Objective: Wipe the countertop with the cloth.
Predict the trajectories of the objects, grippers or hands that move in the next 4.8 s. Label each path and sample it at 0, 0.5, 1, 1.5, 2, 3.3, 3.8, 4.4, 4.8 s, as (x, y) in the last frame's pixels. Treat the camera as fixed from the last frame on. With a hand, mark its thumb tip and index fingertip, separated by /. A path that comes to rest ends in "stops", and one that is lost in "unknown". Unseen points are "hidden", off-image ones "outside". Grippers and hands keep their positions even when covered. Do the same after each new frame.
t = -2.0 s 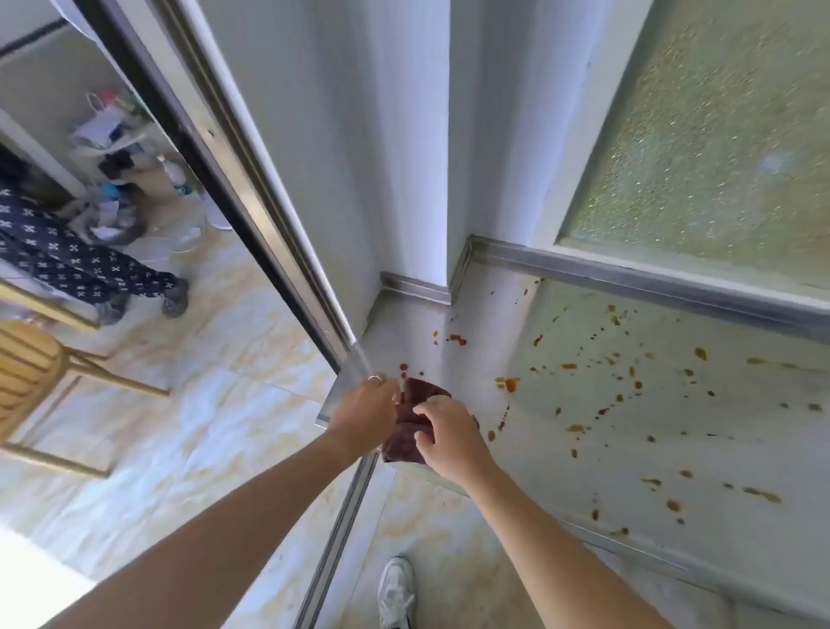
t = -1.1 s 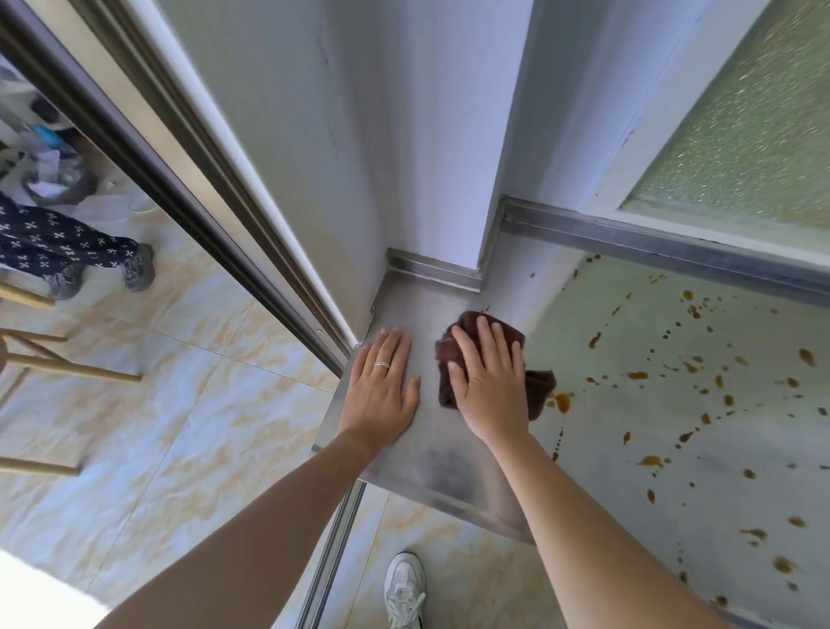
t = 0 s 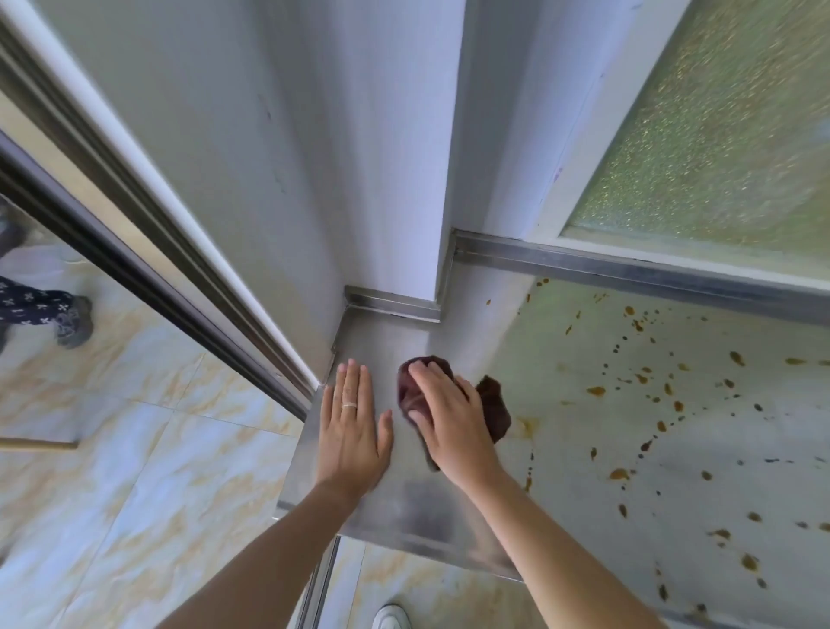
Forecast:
dark brown cloth: (450, 406) (433, 398) (467, 392) (527, 436) (530, 399) (591, 321) (518, 314) (669, 340) (602, 406)
left hand: (381, 409)/(361, 372) (377, 407)/(358, 372) (392, 419)/(388, 380) (439, 421)/(437, 384) (461, 407)/(458, 369) (475, 375)/(464, 341) (475, 380)/(465, 343) (480, 377)/(469, 343) (489, 403)/(474, 362)
right hand: (417, 402)/(417, 367) (394, 412)/(385, 385) (427, 389)/(429, 360) (503, 416)/(497, 389) (495, 391)/(492, 361) (559, 306)/(565, 291) (477, 314)/(479, 293) (636, 317)/(643, 303) (570, 384)/(565, 365)

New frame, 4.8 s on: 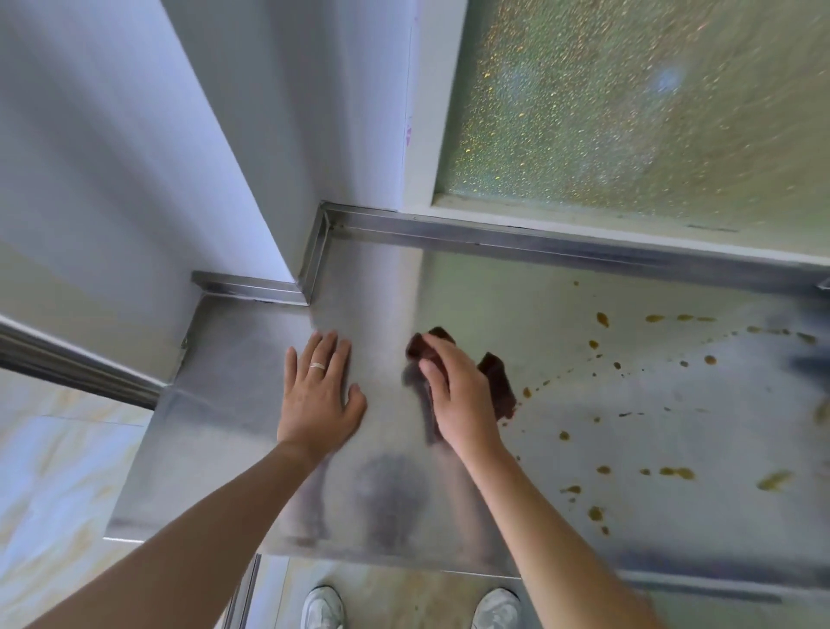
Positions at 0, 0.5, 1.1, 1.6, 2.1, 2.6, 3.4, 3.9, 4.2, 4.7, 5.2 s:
dark brown cloth: (460, 380) (472, 359) (479, 409) (532, 397) (544, 374) (574, 497) (612, 457) (608, 334) (622, 416) (594, 326) (666, 320)
left hand: (352, 387)/(342, 345) (368, 403)/(359, 359) (372, 404)/(360, 360) (417, 415)/(388, 370) (422, 420)/(396, 374) (460, 445)/(427, 399) (492, 424)/(485, 379) (501, 395)/(492, 353) (515, 391)/(499, 350) (532, 371)/(517, 333) (532, 373)/(517, 335)
right hand: (428, 360)/(427, 341) (432, 363)/(430, 337) (440, 417)/(435, 388) (490, 403)/(488, 374) (504, 369)/(500, 347) (530, 514)/(528, 472) (565, 461)/(560, 426) (568, 323)/(571, 302) (574, 418)/(581, 382) (558, 312)/(555, 290) (639, 292)/(649, 279)

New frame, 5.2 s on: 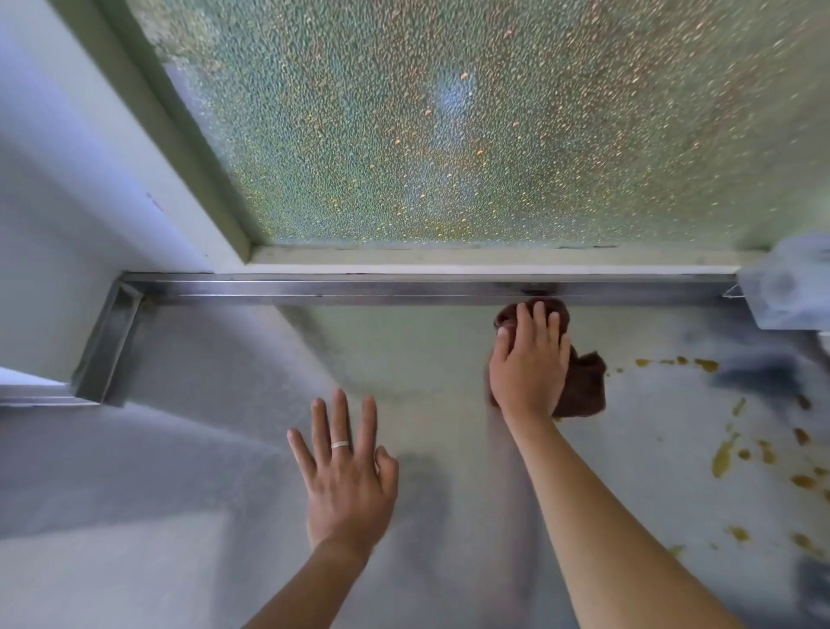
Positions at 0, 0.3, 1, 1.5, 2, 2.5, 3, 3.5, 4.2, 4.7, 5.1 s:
dark brown cloth: (545, 361) (442, 368) (564, 546) (559, 369) (584, 526) (592, 483) (584, 373) (721, 625) (657, 433) (652, 366) (668, 501)
left hand: (377, 452)/(364, 403) (379, 449)/(366, 399) (457, 493)/(450, 449) (474, 485)/(457, 433) (475, 493)/(460, 437) (491, 470)/(477, 420) (495, 470)/(482, 422) (558, 501)/(541, 448) (588, 443)/(574, 393) (585, 443)/(573, 393) (587, 442)/(570, 401)
right hand: (510, 332)/(526, 312) (399, 367)/(398, 339) (503, 552)/(509, 501) (513, 373)/(508, 341) (530, 535)/(522, 488) (542, 486)/(537, 446) (535, 372)/(533, 342) (672, 614)/(665, 565) (608, 423)/(600, 387) (609, 356)/(605, 329) (618, 479)/(608, 451)

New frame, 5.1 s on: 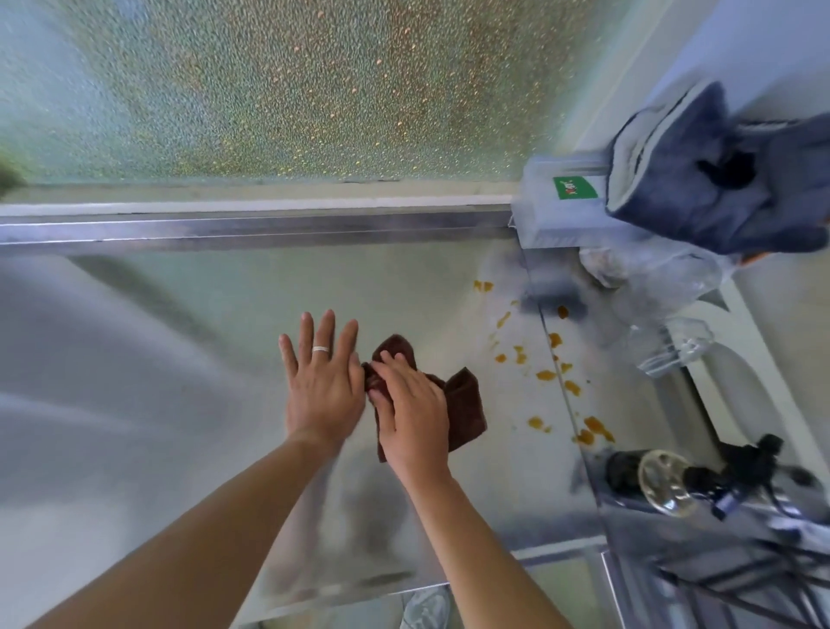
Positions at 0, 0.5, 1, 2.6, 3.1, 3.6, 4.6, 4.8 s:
dark brown cloth: (421, 399) (491, 409) (517, 371) (590, 426) (603, 448) (617, 471) (566, 320) (565, 347)
glass spray bottle with black trigger: (659, 480) (659, 480) (659, 480) (659, 480) (680, 473) (629, 368) (495, 305) (495, 307)
left hand: (349, 354)/(350, 324) (383, 380)/(386, 347) (397, 376)/(395, 336) (594, 424)/(593, 387) (701, 511)/(698, 451) (652, 413)/(645, 352) (515, 328)/(474, 285) (513, 336)/(477, 289)
right hand: (376, 385)/(374, 362) (572, 366)/(582, 351) (473, 362)/(483, 329) (537, 421)/(552, 382) unknown

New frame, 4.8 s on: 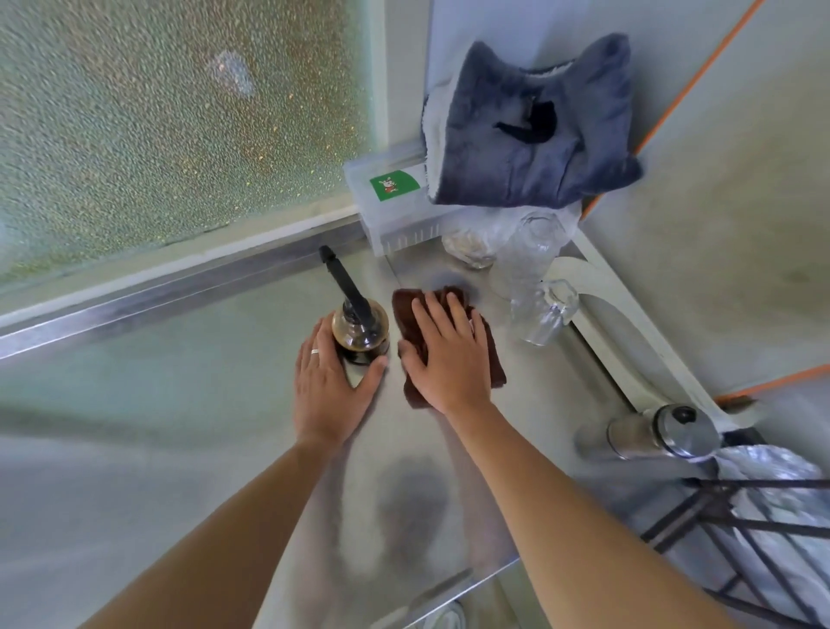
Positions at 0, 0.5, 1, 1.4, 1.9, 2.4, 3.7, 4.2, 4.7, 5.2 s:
dark brown cloth: (447, 345) (478, 400) (448, 329) (450, 375) (506, 415) (435, 413) (404, 383) (532, 435) (366, 497) (499, 410)
left hand: (382, 355)/(337, 316) (324, 438)/(320, 398) (331, 440)/(325, 393) (330, 439)/(323, 392) (322, 447)/(320, 403) (317, 450)/(319, 405) (322, 446)/(319, 405) (314, 494)/(319, 447) (299, 487)/(313, 447) (302, 448)/(302, 408)
right hand: (409, 338)/(421, 302) (507, 376)/(498, 363) (420, 342)/(439, 305) (431, 402)/(431, 369) (488, 441)/(515, 394) (457, 427)/(445, 390) (411, 420)/(394, 381) (523, 478)/(526, 435) (380, 534)/(353, 487) (470, 445)/(489, 393)

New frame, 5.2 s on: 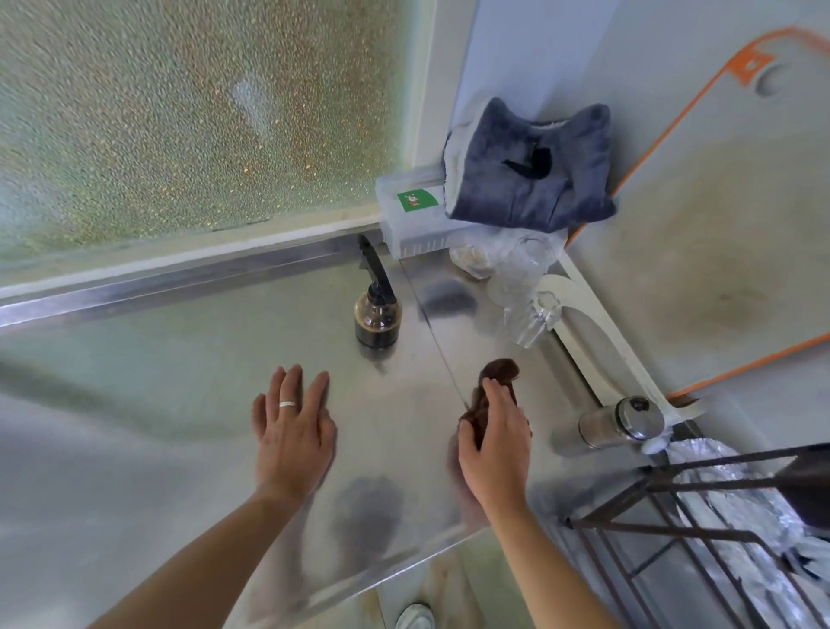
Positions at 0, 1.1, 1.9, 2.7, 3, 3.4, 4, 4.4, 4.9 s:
dark brown cloth: (492, 397) (426, 341) (376, 443) (369, 359) (368, 357) (404, 347) (361, 309) (327, 374) (373, 302)
glass spray bottle with black trigger: (377, 315) (377, 315) (377, 310) (560, 364) stops
left hand: (320, 414)/(320, 383) (327, 411)/(321, 376) (358, 441)/(371, 407) (328, 359)/(333, 384) (299, 397)/(295, 360) (305, 400)/(296, 358) (306, 400)/(297, 353) (293, 393)/(295, 360) (208, 386)/(194, 354)
right hand: (464, 425)/(483, 383) (432, 367)/(427, 327) (346, 329)/(383, 290) (493, 397)/(551, 380) (337, 359)/(387, 327) (440, 331)/(458, 299) (346, 307)/(344, 278) (327, 379)/(305, 352) (358, 302)/(371, 274)

